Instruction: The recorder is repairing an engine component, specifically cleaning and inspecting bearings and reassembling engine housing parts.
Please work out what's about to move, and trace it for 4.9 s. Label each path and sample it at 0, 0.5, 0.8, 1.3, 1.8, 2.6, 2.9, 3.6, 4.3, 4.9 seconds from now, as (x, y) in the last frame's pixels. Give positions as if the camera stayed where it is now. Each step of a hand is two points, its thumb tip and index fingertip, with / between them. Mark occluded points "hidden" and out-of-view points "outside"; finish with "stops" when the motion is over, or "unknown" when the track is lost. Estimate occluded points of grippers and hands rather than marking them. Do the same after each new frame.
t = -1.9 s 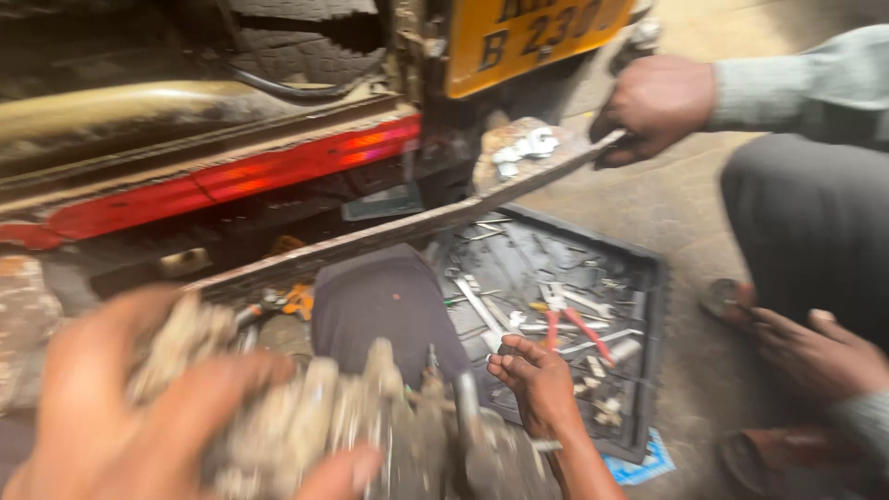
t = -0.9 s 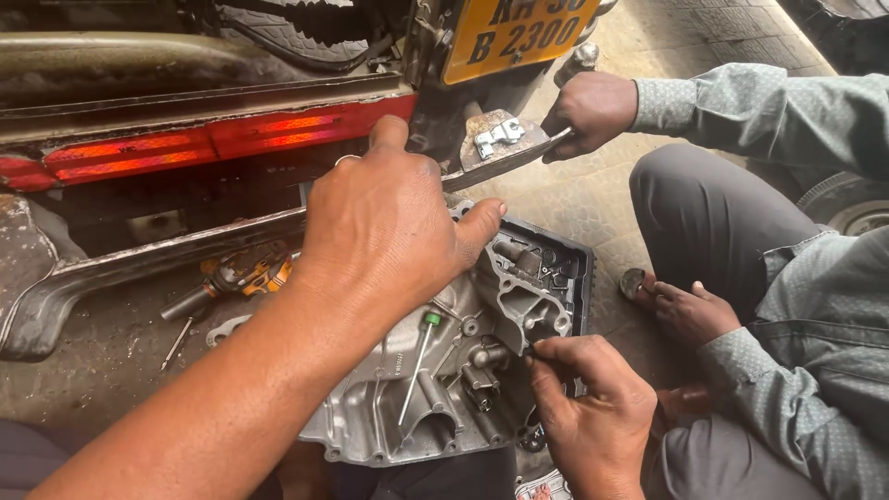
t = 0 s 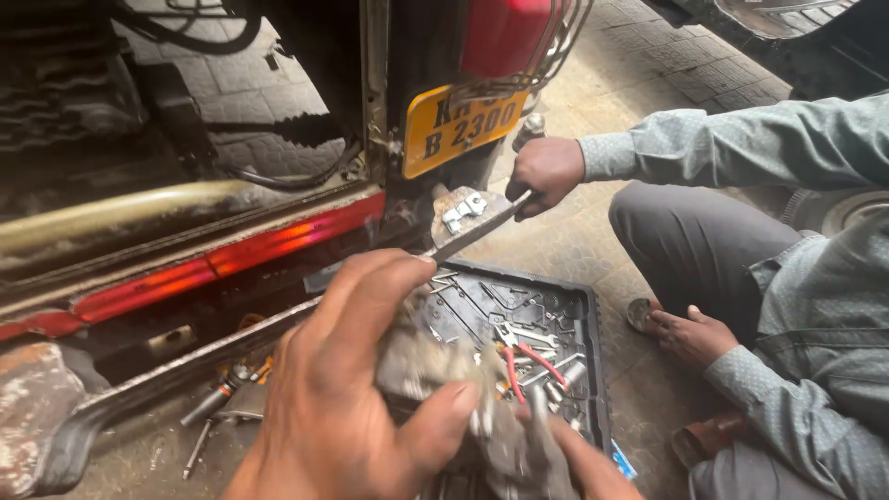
grey metal engine casing: (465, 424) (435, 389) (426, 374) (412, 368) (433, 394) (398, 368) (414, 371) (420, 356) (429, 333) (438, 368)
left hand: (477, 383)/(429, 281) (394, 292)/(417, 321) (429, 343)/(417, 303) (453, 398)/(427, 364) (491, 360)/(483, 281) (401, 375)/(407, 307) (379, 369)/(407, 328) (471, 361)/(483, 342) (487, 353)/(465, 356) (446, 352)/(477, 297)
right hand: (598, 421)/(574, 384) (675, 329)/(644, 331) (678, 325)/(649, 327) (669, 321)/(639, 327) (658, 333)/(624, 341) (574, 418)/(567, 406) (495, 438)/(495, 436) (512, 304)/(514, 298) (521, 245)/(522, 231) (563, 393)/(565, 366)

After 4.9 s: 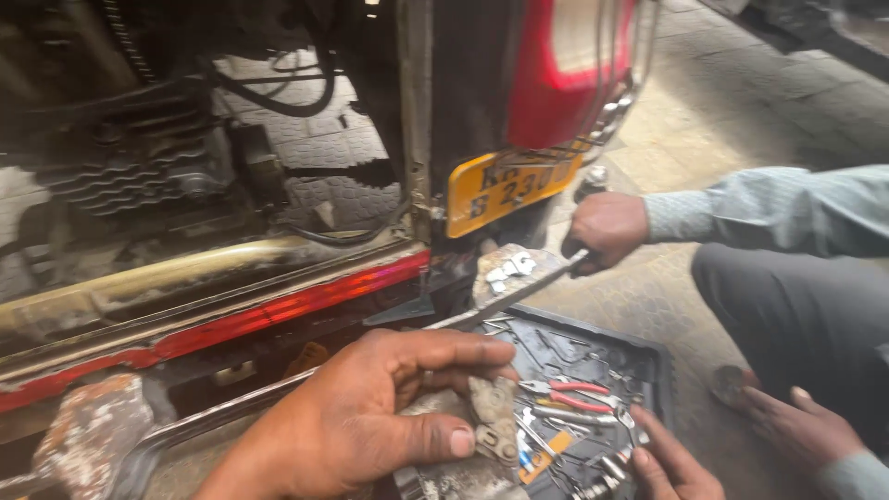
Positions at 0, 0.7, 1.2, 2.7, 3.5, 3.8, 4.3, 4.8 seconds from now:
grey metal engine casing: (458, 458) outside outside outside outside outside outside outside
long steel ring spanner: (639, 451) outside outside (574, 496) outside outside outside outside
left hand: (464, 445)/(510, 369) outside/(486, 446) outside/(499, 446) (462, 468)/(504, 401) (470, 473)/(492, 424) (471, 480)/(508, 426) (495, 487)/(544, 423) (483, 475)/(537, 446)
right hand: (635, 454)/(637, 422) (618, 483)/(562, 420) outside/(570, 444) (855, 435)/(808, 441) outside outside outside outside

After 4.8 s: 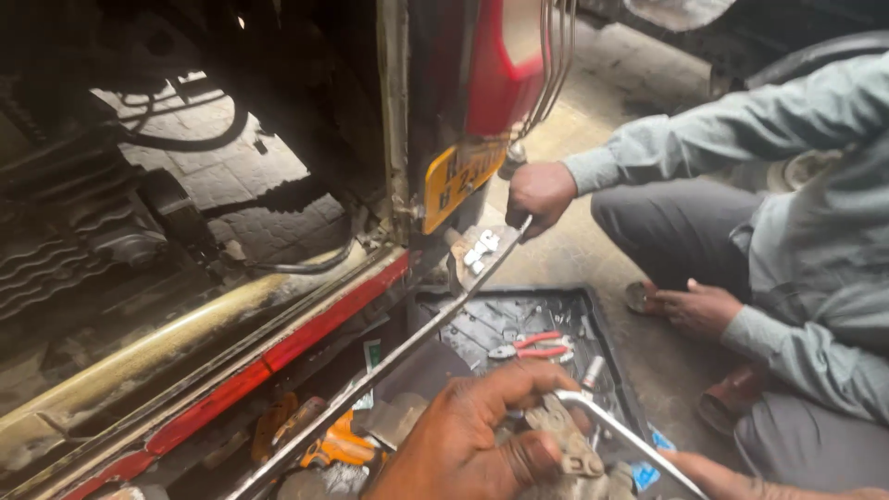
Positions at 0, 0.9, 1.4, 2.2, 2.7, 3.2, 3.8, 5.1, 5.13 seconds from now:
grey metal engine casing: (576, 469) (547, 463) (540, 439) (556, 446) (550, 443) (549, 428) (569, 424) (562, 451) (562, 449)
long steel ring spanner: (639, 447) (595, 452) (574, 359) (738, 285) (748, 370) (762, 362) (617, 368) (535, 227) (546, 224)
left hand: (562, 438)/(569, 399) (561, 453)/(558, 393) (524, 357)/(528, 356) (533, 370)/(530, 363) (528, 366)/(533, 361) (623, 470)/(538, 364) (587, 431)/(537, 330) (578, 415)/(523, 359) (577, 415)/(522, 361)
right hand: (855, 440)/(811, 401) (625, 478)/(600, 444) (595, 384)/(565, 328) (522, 258)/(523, 246) (610, 408)/(573, 354) (712, 309)/(655, 332) (619, 449)/(634, 426) (485, 208)/(490, 226) (495, 206)/(495, 224)

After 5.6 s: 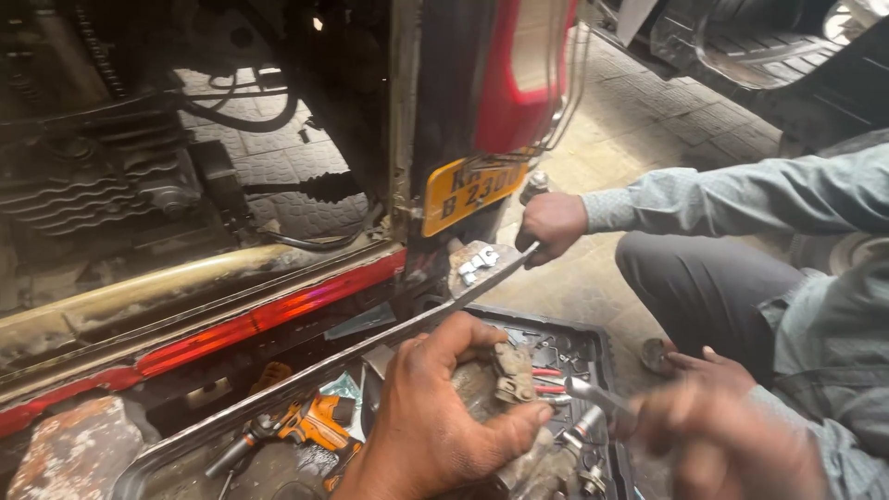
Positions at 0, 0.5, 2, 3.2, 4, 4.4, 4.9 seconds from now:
grey metal engine casing: (507, 437) (498, 442) (446, 438) (467, 433) stops
long steel ring spanner: (632, 410) (543, 237) (537, 399) stops
small metal bolt: hidden hidden hidden (485, 338) (490, 348) (490, 352) (494, 360)
left hand: (540, 414)/(502, 350) (524, 407)/(488, 344) (439, 359)/(441, 360) (452, 338)/(455, 343) (446, 330)/(445, 330) (450, 321)/(442, 317) (441, 305)/(437, 298)
right hand: (687, 412)/(668, 427) (519, 212)/(508, 229) (530, 386)/(521, 380) (496, 355)/(485, 344) (496, 363)/(487, 344) (505, 356)/(497, 346) (509, 374)/(507, 359)

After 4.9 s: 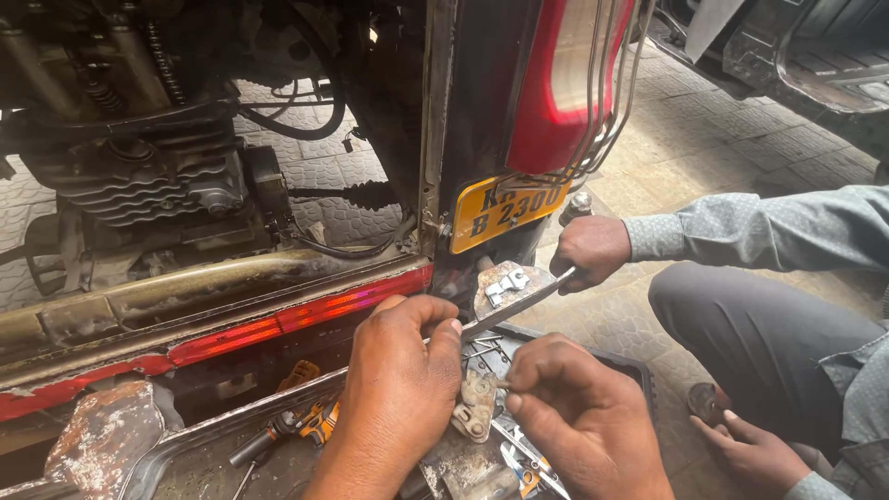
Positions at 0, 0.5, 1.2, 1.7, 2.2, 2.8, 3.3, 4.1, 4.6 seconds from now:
grey metal engine casing: (465, 461) (458, 458) (470, 438) (473, 451) (465, 455) (489, 495) (496, 495) (476, 473) (395, 466)
small metal bolt: (503, 386) (461, 311) (438, 297) (447, 302) (446, 300) (439, 298) (439, 299) (423, 324) hidden
left hand: (452, 325)/(450, 317) (463, 321)/(474, 306) (441, 297)/(450, 297) (445, 302)/(452, 300) (448, 301)/(455, 304) (446, 296)/(459, 310) (443, 298)/(456, 306) (407, 307)/(425, 315) (376, 324)/(388, 394)
right hand: (518, 403)/(517, 387) (481, 333)/(484, 315) (458, 441)/(474, 352) (474, 433)/(482, 367) (469, 428)/(478, 361) (462, 398)/(483, 366) (457, 396)/(477, 368) (552, 367)/(551, 357) (546, 318)/(546, 305)

